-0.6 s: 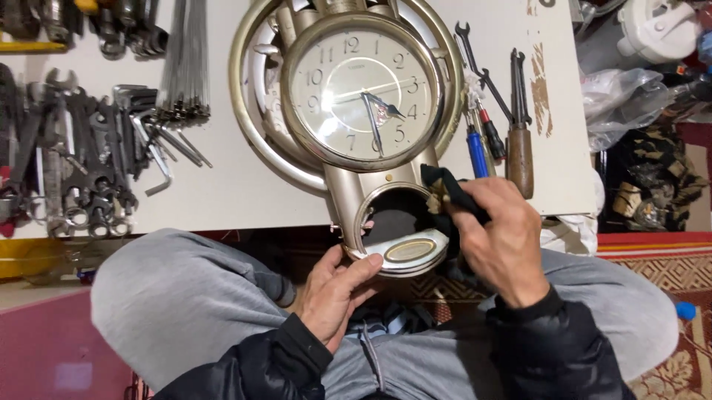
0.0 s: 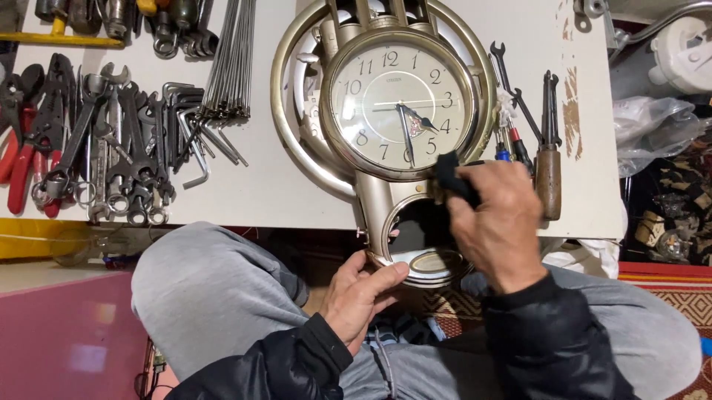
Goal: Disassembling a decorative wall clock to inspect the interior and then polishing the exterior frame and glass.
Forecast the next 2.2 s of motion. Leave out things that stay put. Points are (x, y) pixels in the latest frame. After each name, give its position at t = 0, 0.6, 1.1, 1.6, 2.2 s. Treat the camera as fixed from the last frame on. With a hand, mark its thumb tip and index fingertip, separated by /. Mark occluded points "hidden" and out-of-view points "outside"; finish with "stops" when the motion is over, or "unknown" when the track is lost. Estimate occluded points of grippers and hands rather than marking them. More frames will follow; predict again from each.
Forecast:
black and tan camouflage cloth: (458, 194) (436, 186) (431, 176) (387, 183) (361, 183)
left hand: (399, 271)/(396, 248) (395, 273)/(393, 263) (397, 279)/(395, 265) (389, 281)/(387, 264) (380, 286)/(393, 270)
right hand: (458, 195)/(458, 176) (396, 218)/(394, 194) (399, 202)/(403, 195) (361, 228)/(371, 189) (340, 202)/(320, 180)

